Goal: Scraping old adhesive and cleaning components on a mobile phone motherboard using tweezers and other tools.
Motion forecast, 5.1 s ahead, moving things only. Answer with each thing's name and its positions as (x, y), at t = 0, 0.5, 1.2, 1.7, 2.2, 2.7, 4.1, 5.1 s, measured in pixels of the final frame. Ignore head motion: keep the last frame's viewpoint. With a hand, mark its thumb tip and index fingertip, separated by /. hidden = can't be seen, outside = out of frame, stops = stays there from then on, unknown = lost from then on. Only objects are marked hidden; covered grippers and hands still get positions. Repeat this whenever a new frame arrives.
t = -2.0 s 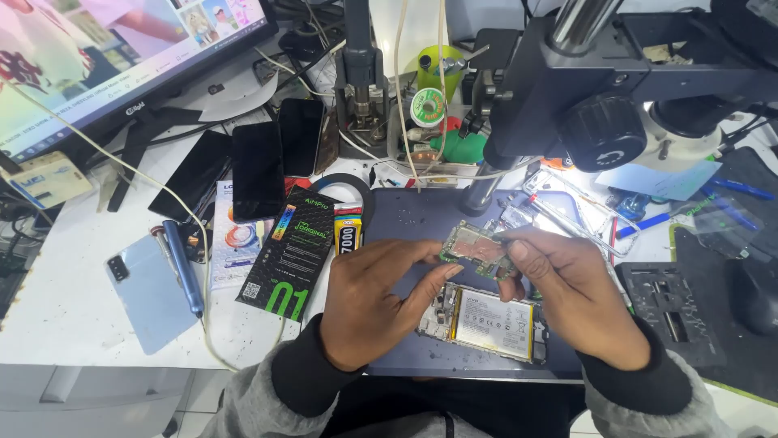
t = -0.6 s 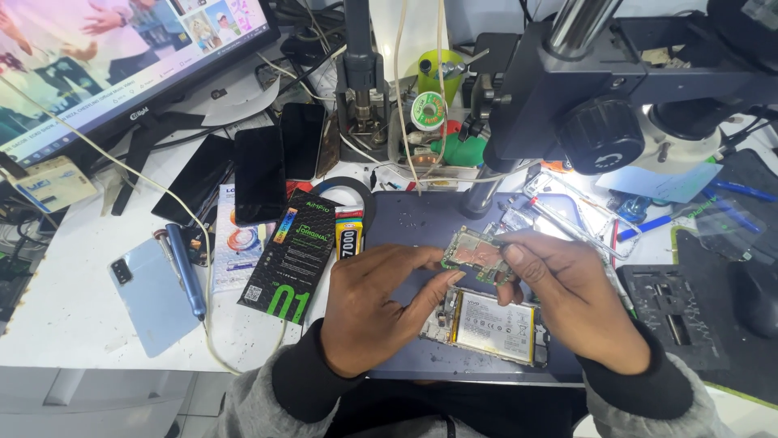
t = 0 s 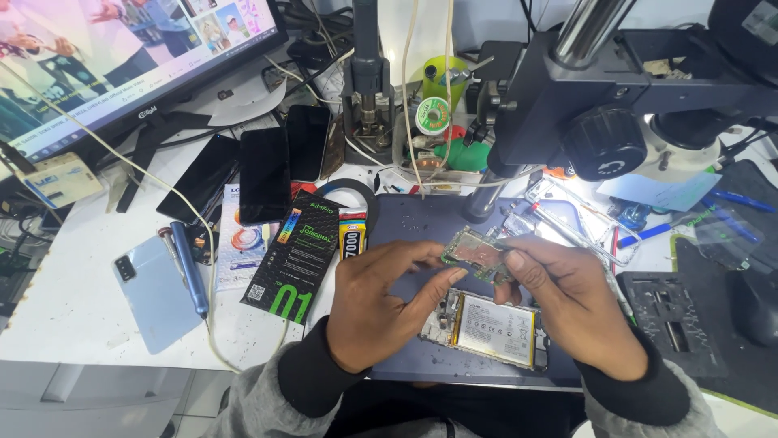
green phone motherboard with copper shield: (478, 255) (424, 243) (431, 237) (458, 257) (514, 251) (504, 254) (469, 239) (468, 216)
left hand: (461, 276)/(442, 250) (420, 239)/(425, 218) (426, 252)/(420, 206) (447, 266)/(444, 231) (459, 376)/(453, 380) (272, 288)/(312, 281) (462, 276)/(454, 205) (459, 241)/(452, 188)
right hand: (511, 256)/(474, 261) outside (524, 351)/(518, 358) (473, 286)/(488, 224) (520, 278)/(554, 223) (511, 282)/(538, 225) (481, 267)/(492, 217) (488, 236)/(499, 193)

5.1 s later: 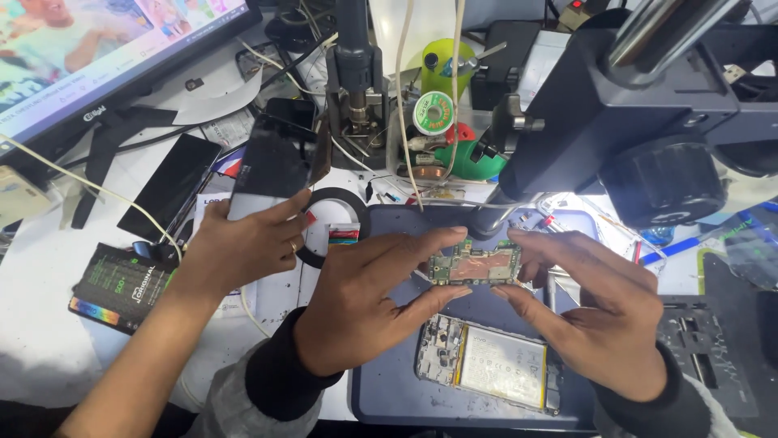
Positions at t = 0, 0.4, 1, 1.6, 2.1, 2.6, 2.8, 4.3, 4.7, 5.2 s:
green phone motherboard with copper shield: (475, 264) (469, 262) (434, 244) (422, 231) (462, 277) (454, 279) (451, 280) (454, 284) (446, 279) (446, 271)
long metal tweezers: (548, 278) (548, 278) (548, 278) (587, 298) (718, 309) (670, 272) (661, 274) (637, 267) (619, 264) (641, 303)
left hand: (464, 292)/(456, 234) (461, 283)/(453, 234) (434, 265)/(422, 232) (436, 251)/(426, 222) (472, 289)/(477, 262) (465, 290)/(477, 250) (464, 291)/(472, 251) (459, 290)/(479, 261) (458, 287)/(469, 250) (453, 279)/(460, 235)
right hand: (500, 287)/(515, 235) (496, 291)/(508, 239) (697, 292)/(702, 285) (631, 324)/(628, 319) (608, 323)/(611, 289) (572, 286)/(564, 277) (570, 290)/(562, 280) (552, 287)/(530, 291) (548, 275)/(544, 300) (539, 295)/(544, 289)

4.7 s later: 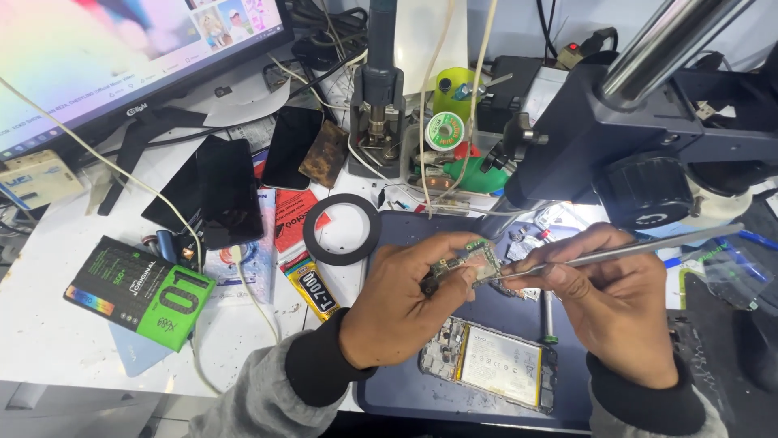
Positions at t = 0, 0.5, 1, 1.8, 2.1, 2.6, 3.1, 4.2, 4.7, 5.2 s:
green phone motherboard with copper shield: (463, 268) (465, 260) (466, 255) (462, 249) (454, 239) (465, 250) (458, 251) (422, 285) (438, 324) (434, 312)
opened phone chassis with battery: (489, 364) (489, 364) (489, 364) (489, 364) (489, 364) (489, 364) (489, 364) (483, 359) (546, 328) (540, 308)
long metal tweezers: (614, 253) (633, 283) (630, 285) (624, 291) (597, 300) (612, 274) (616, 285) (488, 350) (582, 325) (578, 307)
left hand: (476, 273)/(483, 245) (471, 266)/(476, 231) (475, 259)/(479, 232) (470, 255)/(473, 225) (461, 246)/(461, 218) (494, 290)/(479, 224) (487, 279)/(466, 230) (428, 276)/(418, 289) (448, 319)/(436, 302) (435, 312)/(417, 292)
right hand: (552, 268)/(548, 292) (545, 283)/(549, 279) (542, 289)/(541, 284) (535, 299)/(535, 291) (529, 315)/(529, 308) (545, 281)/(555, 301) (547, 284)/(556, 269) (477, 403)/(488, 320) (542, 383)/(557, 299) (532, 364)/(553, 266)

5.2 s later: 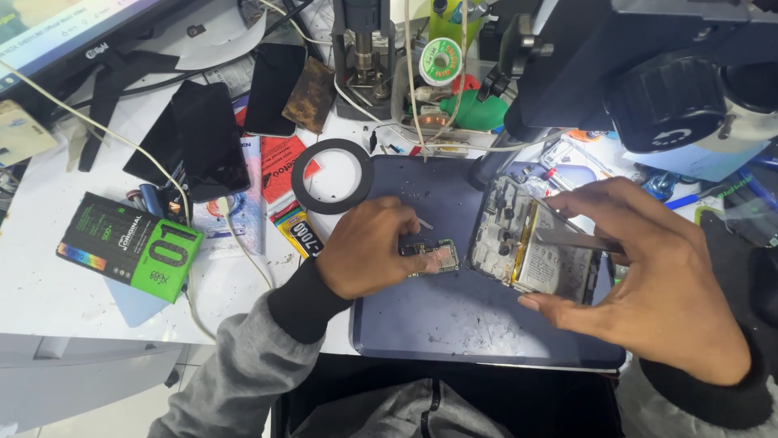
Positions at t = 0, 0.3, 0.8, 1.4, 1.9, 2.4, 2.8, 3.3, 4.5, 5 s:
green phone motherboard with copper shield: (429, 257) (440, 280) (451, 311) stops
opened phone chassis with battery: (539, 247) (549, 245) (549, 245) (550, 240) (553, 239) (523, 226) (446, 233) (418, 207) (389, 183) (374, 171)
long metal tweezers: (577, 241) (593, 237) (596, 242) (594, 241) (599, 236) (575, 223) (526, 223) (527, 225) (537, 212) (475, 207)
left hand: (431, 258)/(412, 238) (443, 293)/(422, 275) (468, 250)/(417, 219) (444, 246)/(400, 216) (466, 207)/(418, 188) (464, 183)/(464, 188) (386, 163)/(478, 165) (419, 142)/(449, 160) (345, 109)/(427, 132) (328, 104)/(401, 121)
right hand: (528, 304)/(554, 202) (538, 303)/(567, 203) (539, 301)/(567, 207) (542, 298)/(570, 203) (543, 294)/(572, 202) (505, 274)/(541, 201) (456, 240)/(488, 186) (494, 221)/(506, 196) (520, 219)/(515, 200) (487, 211)/(481, 203)

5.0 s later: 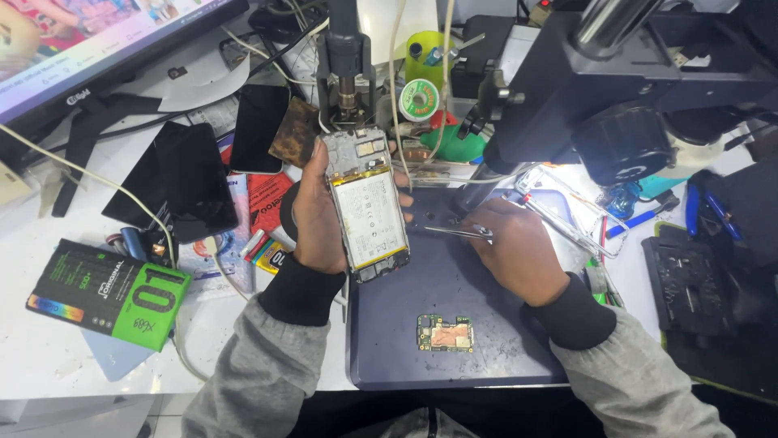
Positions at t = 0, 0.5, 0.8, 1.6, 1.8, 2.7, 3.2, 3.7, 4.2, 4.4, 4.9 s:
opened phone chassis with battery: (366, 204) (362, 206) (344, 192) (340, 188) (345, 187) (380, 206) (427, 255) (427, 257) (430, 255) (435, 250) (464, 255)
long metal tweezers: (459, 232) (441, 244) (426, 232) (453, 303) (467, 298) (599, 312) (464, 296) (444, 329) (458, 332) (505, 316) (512, 279)
left hand: (320, 145)/(390, 157) (321, 149)/(389, 151) (290, 142)/(368, 131) (284, 146)/(361, 131) (292, 145)/(366, 134) (326, 153)/(420, 158) (414, 221)/(447, 214) (449, 242)/(467, 223) (450, 247)/(463, 233) (455, 250)/(462, 246) (470, 265)/(494, 218)
right hand: (472, 236)/(466, 228) (477, 238)/(458, 222) (444, 231)/(438, 220) (478, 307)/(461, 273) (483, 310)/(491, 292) (553, 293)/(538, 294) (465, 259)/(472, 227) (477, 256)/(469, 247) (480, 258)/(474, 248) (480, 260)/(483, 248) (484, 249)/(493, 247)

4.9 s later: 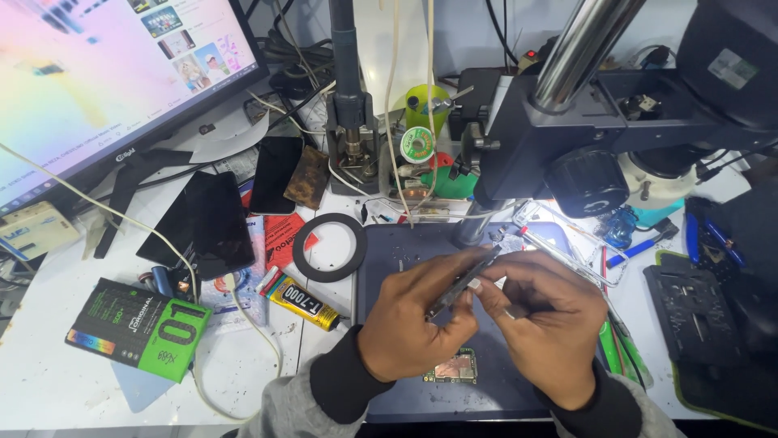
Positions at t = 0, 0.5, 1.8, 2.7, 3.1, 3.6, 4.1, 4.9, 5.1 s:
opened phone chassis with battery: (459, 283) (413, 265) (421, 303) (420, 286) (420, 286) (421, 292) (421, 294) (421, 301) (421, 303)
long metal tweezers: (507, 305) (514, 279) (537, 292) (491, 243) (483, 242) (480, 241) (483, 237) (480, 245) (484, 243)
left hand: (465, 292)/(483, 249) (429, 246)/(444, 237) (434, 314)/(449, 282) (445, 244)/(458, 268) (440, 246)/(453, 275) (443, 249)/(455, 280) (459, 247)/(453, 289) (459, 252)/(450, 276) (459, 256)/(449, 274)
right hand: (478, 278)/(486, 276) (493, 282)/(493, 278) (520, 282)/(520, 284) (466, 250)/(462, 254) (460, 250)/(456, 268) (471, 256)/(466, 276) (471, 264)/(461, 262) (474, 266)/(466, 278) (477, 268)/(471, 283)

